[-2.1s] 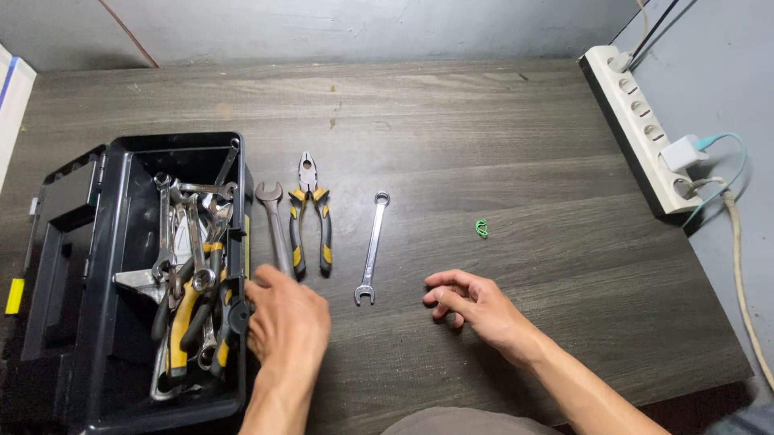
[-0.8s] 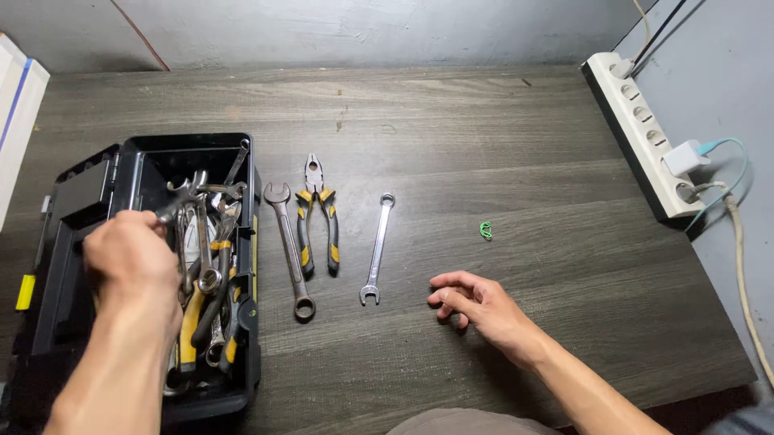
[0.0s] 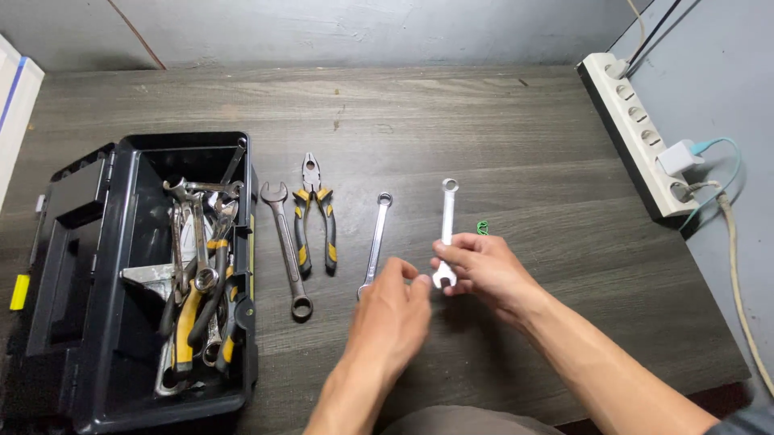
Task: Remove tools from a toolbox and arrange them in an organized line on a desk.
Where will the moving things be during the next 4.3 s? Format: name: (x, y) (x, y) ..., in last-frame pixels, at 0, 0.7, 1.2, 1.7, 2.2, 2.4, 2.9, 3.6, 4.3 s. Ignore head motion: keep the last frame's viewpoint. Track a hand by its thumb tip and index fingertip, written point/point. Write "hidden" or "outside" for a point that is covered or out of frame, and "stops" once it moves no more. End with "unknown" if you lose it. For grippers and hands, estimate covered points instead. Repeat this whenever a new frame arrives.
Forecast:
dark double open-end wrench: (177, 251) (173, 239) (158, 225) (378, 233) (511, 242) (509, 256) (478, 255) stops
shiny chrome combination wrench: (201, 240) (201, 240) (201, 240) (201, 240) (201, 240) (201, 240) (196, 238) (133, 188) (429, 236)
left hand: (418, 276)/(409, 280) (195, 254)/(103, 256) (124, 246)/(126, 287) (369, 243)/(377, 266) (280, 214)/(269, 218) (184, 250)/(135, 257) (215, 258)/(166, 287) (106, 216)/(142, 251) (422, 264)/(426, 282)
right hand: (438, 245)/(434, 254) (443, 265)/(456, 271) (449, 268)/(461, 267) (432, 231)/(410, 256) (513, 248)/(510, 253) (514, 260)/(513, 263) (489, 262)/(492, 259) (483, 271)/(496, 255) (430, 250)/(419, 260)

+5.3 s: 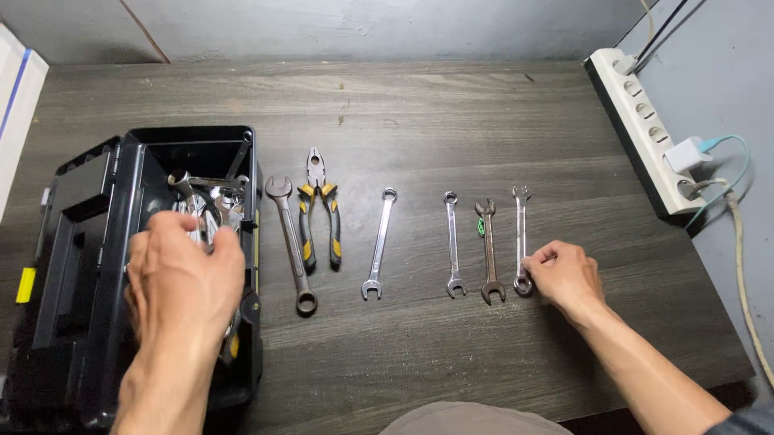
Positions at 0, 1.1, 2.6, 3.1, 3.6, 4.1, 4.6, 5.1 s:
gray-handled diagonal cutters: (221, 224) (201, 187) (560, 250) stops
yellow-handled long-nose pliers: (231, 342) (231, 342) (216, 283) (245, 233) (419, 319) (421, 327) stops
wide-jaw adjustable wrench: (178, 283) (178, 283) (178, 283) (178, 283) (178, 283) (178, 283) (177, 299) (58, 205)
left hand: (221, 235)/(196, 235) (198, 202)/(199, 212) (216, 302)/(183, 318) (230, 232)/(225, 257) (398, 311)/(375, 323) (220, 310)/(200, 324) (208, 333)/(171, 354) (180, 243)/(193, 273)
right hand: (526, 261)/(536, 265) (525, 247)/(543, 239) (564, 249)/(579, 236) (491, 266)/(484, 256) (425, 329)/(420, 298) (430, 340)/(432, 311) (429, 343)/(427, 308) (392, 304)/(385, 309)

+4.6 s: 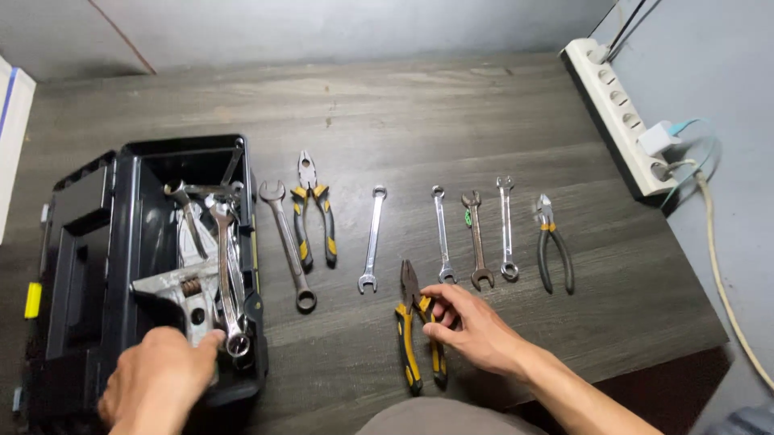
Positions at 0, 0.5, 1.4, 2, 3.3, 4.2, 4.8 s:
wide-jaw adjustable wrench: (192, 296) (129, 204) (611, 231) (609, 242) (601, 237) stops
long offset ring wrench: (185, 205) (185, 205) (185, 205) (201, 256) (306, 158) (308, 138) (308, 142)
left hand: (214, 332)/(179, 353) (188, 244)/(201, 273) (216, 245)/(221, 253) (245, 311)/(209, 325) (297, 159)/(310, 181) (315, 177)/(320, 180) (221, 256)/(187, 263)
right hand: (427, 329)/(423, 297) (391, 293)/(384, 299) (617, 241)/(609, 241) (624, 267)/(620, 259) (401, 319)/(403, 260) stops

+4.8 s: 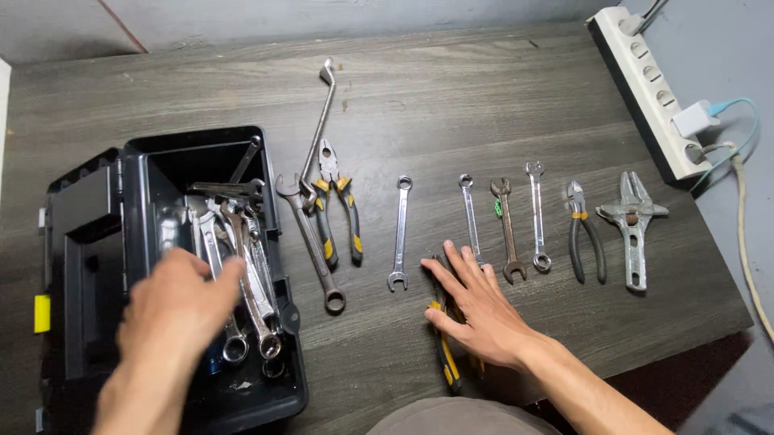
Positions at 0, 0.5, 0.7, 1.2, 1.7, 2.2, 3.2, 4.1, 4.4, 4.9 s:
rusty combination wrench: (252, 278) (245, 260) (229, 267) (329, 250) (443, 190) (429, 111) (416, 111) stops
matte silver combination wrench: hidden hidden (259, 265) (259, 265) (259, 265) (259, 265) (259, 265) (235, 266) (204, 229) (460, 198)
left hand: (235, 266)/(198, 274) (252, 288)/(240, 301) (230, 286)/(229, 301) (327, 259)/(332, 266) (335, 255)/(304, 247) (308, 325)/(262, 316) (320, 329)/(254, 312) (234, 306)/(238, 320) (207, 289)/(222, 299) (432, 237)/(434, 256)
right hand: (429, 318)/(427, 262) (427, 318)/(426, 262) (429, 319)/(427, 263) (421, 292)/(418, 263) (435, 221)/(424, 229) (416, 136)/(411, 146) (441, 207)/(431, 179) (458, 297)/(439, 245) (461, 294)/(440, 244) (447, 232)/(426, 236)

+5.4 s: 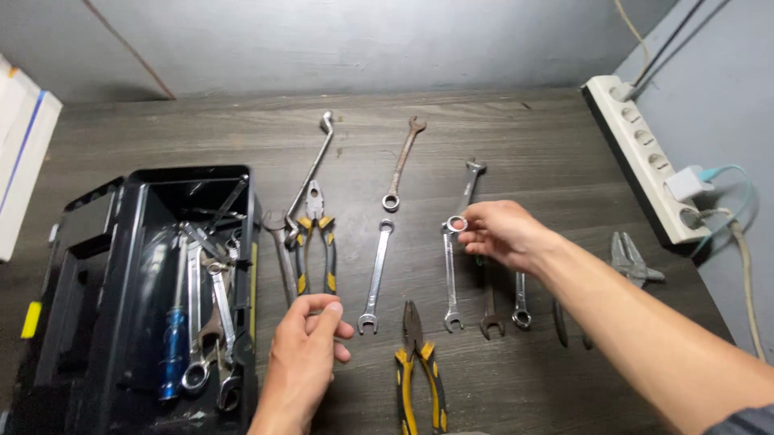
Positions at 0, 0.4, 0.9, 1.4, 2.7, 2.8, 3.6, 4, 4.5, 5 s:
matte silver combination wrench: (467, 196) (454, 170) (446, 162) stops
tiny silver combination wrench: (224, 308) (224, 308) (224, 308) (216, 312) (486, 205) (477, 193) (462, 179) stops
rusty brown open-end wrench: (214, 323) (214, 323) (214, 323) (214, 323) (214, 323) (214, 323) (214, 323) (214, 323) (220, 304) (203, 286)
left hand: (338, 302)/(340, 306) (296, 294)/(302, 298) (219, 330)/(196, 343) (213, 345)/(204, 346) (381, 311)/(383, 313) (371, 310)/(370, 317) (249, 271)/(250, 275) (215, 344)/(192, 355) (222, 319)/(198, 319) (196, 320)/(198, 321)
right hand: (462, 217)/(458, 220) (465, 209)/(465, 192) (448, 273)/(440, 254) (440, 324)/(428, 285) (488, 227)/(478, 221) (489, 212)/(482, 204) (451, 286)/(447, 253) (441, 314)/(433, 265) stops

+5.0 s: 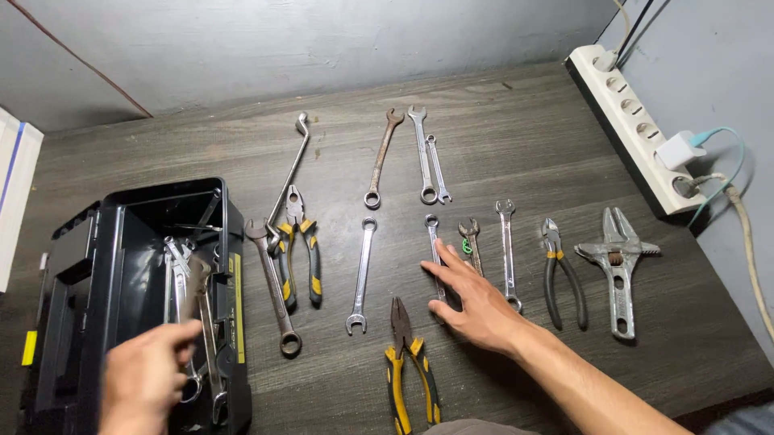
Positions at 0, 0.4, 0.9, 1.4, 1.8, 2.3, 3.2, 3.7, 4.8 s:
rusty brown open-end wrench: (189, 302) (295, 251) (470, 207) (490, 172) stops
tarnished steel combination wrench: (209, 332) (209, 332) (209, 332) (209, 332) (209, 332) (209, 332) (221, 357) (158, 274) (541, 205)
left hand: (193, 337)/(195, 337) (311, 280)/(321, 296) (394, 305)/(384, 320) (340, 302)/(338, 323) (180, 293)/(169, 296) (226, 347)/(201, 345) (244, 349)/(232, 371) (189, 288)/(198, 298) (355, 304)/(371, 320)
right hand: (434, 306)/(424, 260) (396, 279)/(385, 270) (476, 230)/(467, 223) (503, 201)/(510, 190) (476, 231)/(473, 215) (444, 305)/(444, 262) (445, 301)/(444, 260) (443, 297)/(445, 259) (546, 208)/(534, 202)

